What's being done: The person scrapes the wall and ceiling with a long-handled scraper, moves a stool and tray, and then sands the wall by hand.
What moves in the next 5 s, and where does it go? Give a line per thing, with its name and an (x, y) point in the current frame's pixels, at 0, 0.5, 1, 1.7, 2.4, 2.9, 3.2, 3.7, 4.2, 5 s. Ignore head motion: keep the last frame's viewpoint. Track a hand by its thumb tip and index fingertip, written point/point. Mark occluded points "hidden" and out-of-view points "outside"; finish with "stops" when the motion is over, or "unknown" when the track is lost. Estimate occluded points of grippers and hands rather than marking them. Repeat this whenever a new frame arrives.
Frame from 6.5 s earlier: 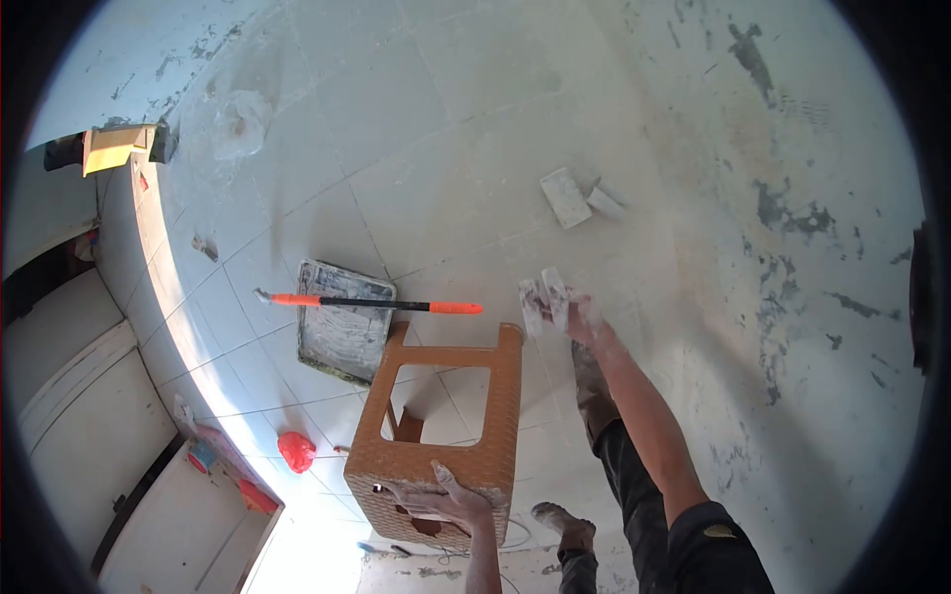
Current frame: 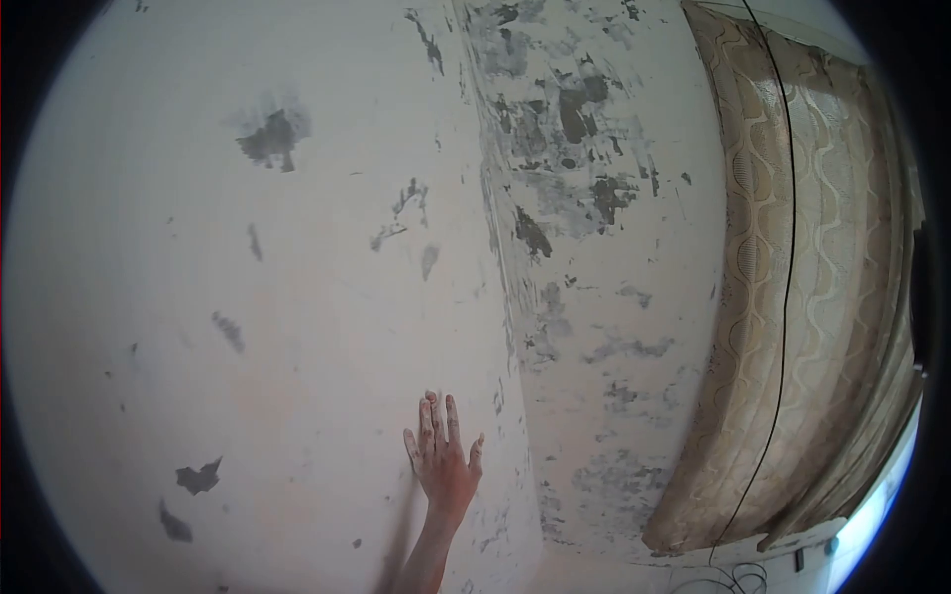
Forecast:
folded sandpaper pieces: hidden hidden hidden (599, 482) (706, 468) (704, 472) (698, 508) (702, 554) (706, 512) (646, 526)
beige patterned curtain: (795, 290) (795, 290) (795, 290) (795, 290) (795, 290) (795, 290) (795, 290) (795, 290) (771, 382) (714, 498)

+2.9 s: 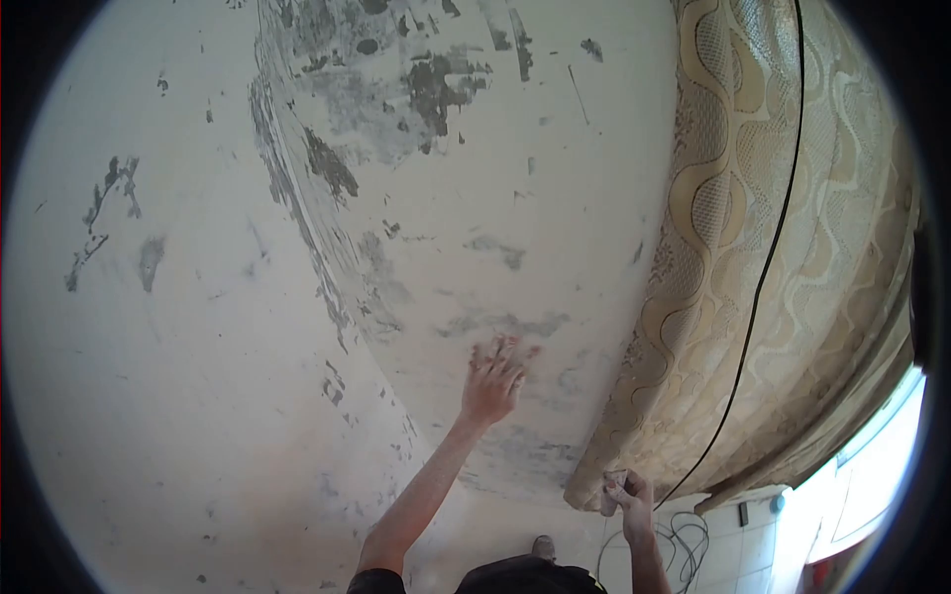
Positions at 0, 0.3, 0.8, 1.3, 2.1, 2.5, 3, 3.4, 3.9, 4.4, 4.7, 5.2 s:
folded sandpaper pieces: (612, 490) (599, 538) (606, 579) (614, 531) (552, 513) (545, 491) (546, 467) (545, 471) (542, 472) (536, 471) (526, 488) (530, 493)
beige patterned curtain: (758, 275) (758, 275) (758, 275) (727, 376) (645, 465) stops
left hand: (523, 378)/(532, 349) (491, 414)/(480, 387) (578, 438)/(544, 420) (622, 458)/(619, 436) (508, 471)/(502, 459) (484, 468)/(466, 458) (521, 484)/(499, 478) (556, 496)/(544, 484) (539, 493)/(537, 480) (530, 499)/(533, 487) (520, 493)/(518, 481) (512, 494)/(513, 482)
right hand: (610, 487)/(610, 480) (599, 533)/(601, 527) (610, 571)/(610, 577) (616, 525)/(618, 528) (550, 510)/(556, 511) (544, 490)/(549, 485) (541, 467)/(548, 461) (540, 469)/(545, 464) (540, 471)/(541, 467) (541, 473)/(532, 472) (533, 489)/(526, 488) (536, 494)/(528, 494)

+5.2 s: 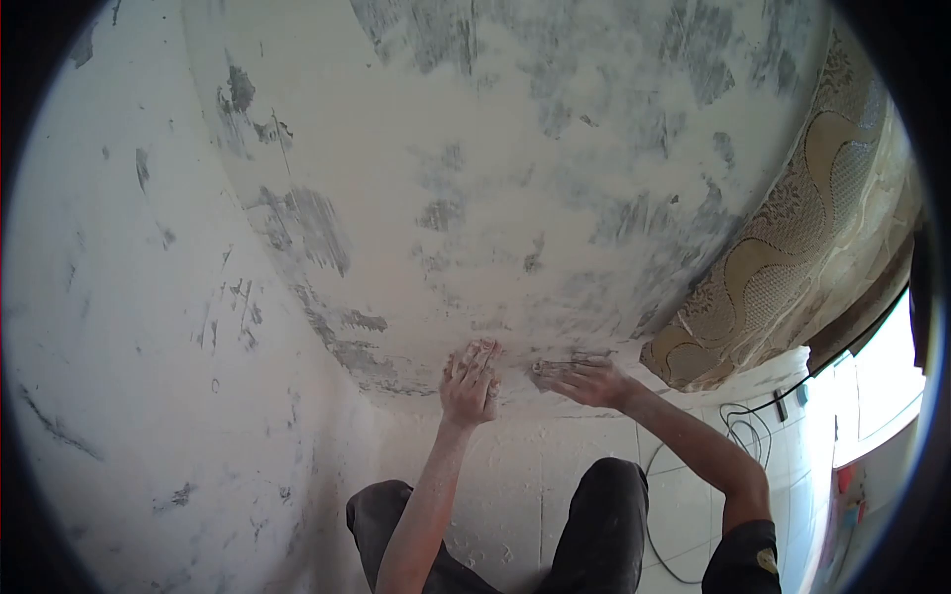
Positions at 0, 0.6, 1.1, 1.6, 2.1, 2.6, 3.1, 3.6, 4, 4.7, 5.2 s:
folded sandpaper pieces: (551, 370) (583, 301) (520, 362) (531, 373) (551, 387) (550, 384) (560, 391) (573, 386) (587, 382) (611, 363) (626, 348)
left hand: (497, 381)/(491, 346) (496, 383)/(493, 349) (493, 386)/(484, 346) (486, 385)/(475, 344) (492, 386)/(474, 344) (482, 382)/(461, 341) (493, 383)/(466, 341) stops
right hand: (566, 369)/(546, 373) (572, 339)/(550, 334) (549, 366)/(534, 359) (548, 371)/(528, 371) (553, 394)/(533, 388) (559, 386)/(543, 383) (570, 390)/(555, 385) (579, 393)/(567, 389) (597, 386)/(591, 377) (618, 376)/(610, 357) (632, 361)/(639, 336)

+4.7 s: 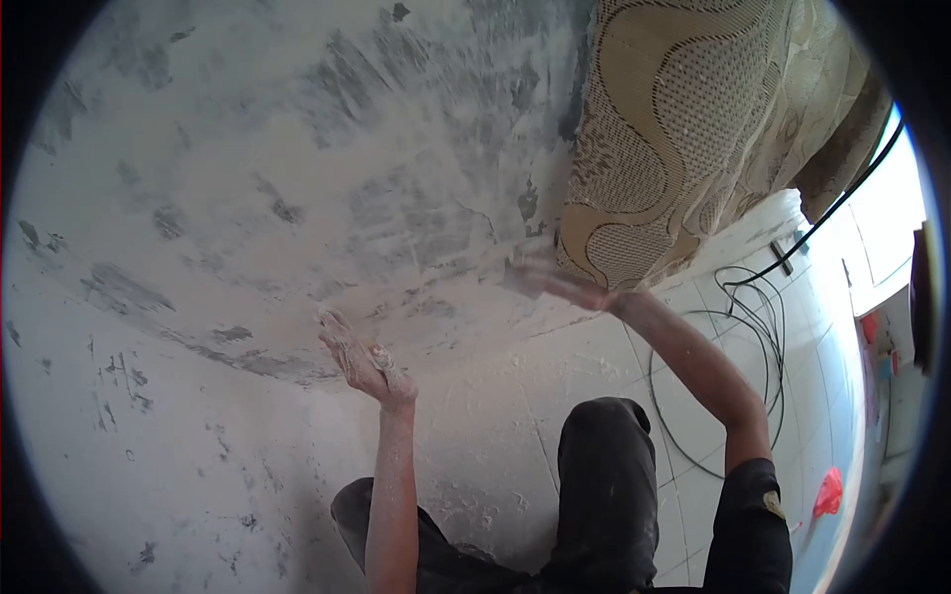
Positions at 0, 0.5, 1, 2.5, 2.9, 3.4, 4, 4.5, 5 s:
folded sandpaper pieces: (525, 275) (532, 250) (635, 133) (437, 282) (347, 270) (300, 269) (295, 89) (248, 276) (229, 325)
beige patterned curtain: (691, 134) (691, 134) (779, 34) (711, 113) stops
left hand: (374, 346)/(329, 316) (371, 346)/(330, 315) (369, 349)/(332, 316) (368, 360)/(326, 318) (328, 357)/(283, 323) unknown
right hand: (540, 288)/(518, 268) (550, 264)/(539, 230) (615, 166)/(604, 150) (473, 260)/(445, 268) (372, 261)/(362, 260) (326, 248)/(304, 249) (291, 221)/(267, 228) (279, 244)/(251, 264) (245, 297)/(230, 321)

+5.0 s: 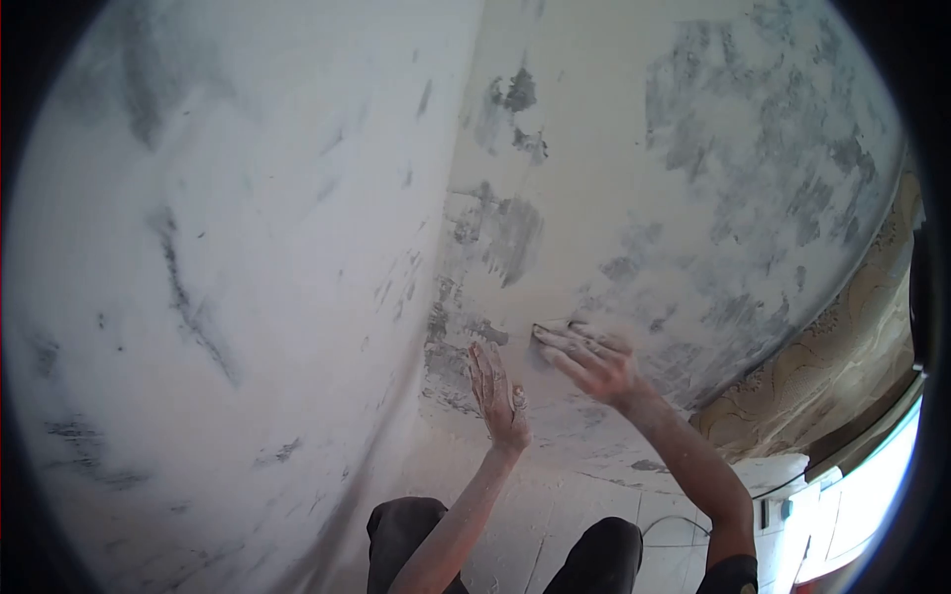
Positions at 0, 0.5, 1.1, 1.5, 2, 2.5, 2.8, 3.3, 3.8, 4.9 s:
folded sandpaper pieces: (551, 340) (527, 330) (481, 328) (473, 385) (485, 409) (491, 411) (507, 383) (535, 437) (571, 413) (577, 379)
left hand: (521, 386)/(494, 345) (476, 376)/(448, 345) (498, 411)/(485, 403) (503, 414)/(486, 403) (500, 440)/(500, 434) (467, 439)/(458, 434) (457, 416)/(452, 400) (511, 437)/(499, 412) (497, 392)/(496, 374) (519, 382)/(507, 366)
right hand: (588, 338)/(561, 340) (550, 352)/(521, 343) (494, 355)/(472, 342) (482, 386)/(460, 374) (483, 419)/(468, 409) (493, 426)/(485, 418) (515, 409)/(500, 398) (531, 446)/(522, 436) (568, 424)/(561, 416) (577, 400)/(574, 389)

